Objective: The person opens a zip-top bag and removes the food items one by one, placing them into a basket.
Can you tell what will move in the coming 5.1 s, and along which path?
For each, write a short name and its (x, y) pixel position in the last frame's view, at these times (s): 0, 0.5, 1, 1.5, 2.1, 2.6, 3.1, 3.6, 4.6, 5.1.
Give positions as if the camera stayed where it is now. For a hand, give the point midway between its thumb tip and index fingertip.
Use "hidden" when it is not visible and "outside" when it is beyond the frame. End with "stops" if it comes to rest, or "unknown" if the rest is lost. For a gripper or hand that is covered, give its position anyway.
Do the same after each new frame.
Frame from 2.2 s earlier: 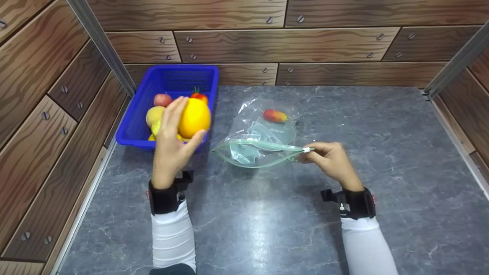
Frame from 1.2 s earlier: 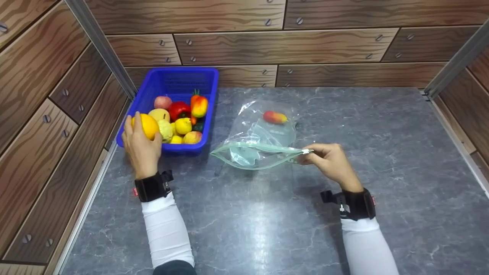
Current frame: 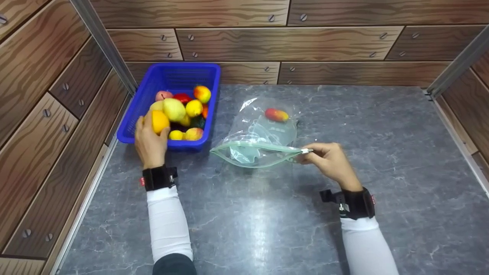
red and yellow mango: (277, 115) (277, 115) (277, 115) (277, 115) (277, 115) (277, 115) (272, 136) (275, 134) (273, 138) (270, 143)
clear zip-top bag: (261, 134) (261, 133) (262, 134) (263, 133) (264, 133) (268, 132) stops
left hand: (168, 123) (173, 127) (195, 124) (235, 136) (275, 161) (270, 155) (271, 152) (275, 138) (285, 146) (279, 148)

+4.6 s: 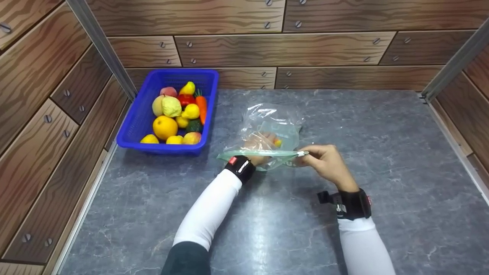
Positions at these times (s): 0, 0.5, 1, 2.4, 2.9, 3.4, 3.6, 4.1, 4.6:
red and yellow mango: (270, 141) (267, 146) (265, 145) (255, 162) (250, 162) (242, 152) (238, 147) (216, 128) (195, 119)
left hand: (282, 149) (277, 152) (270, 159) (259, 169) (256, 168) (249, 160) (246, 153) (226, 135) (204, 124)

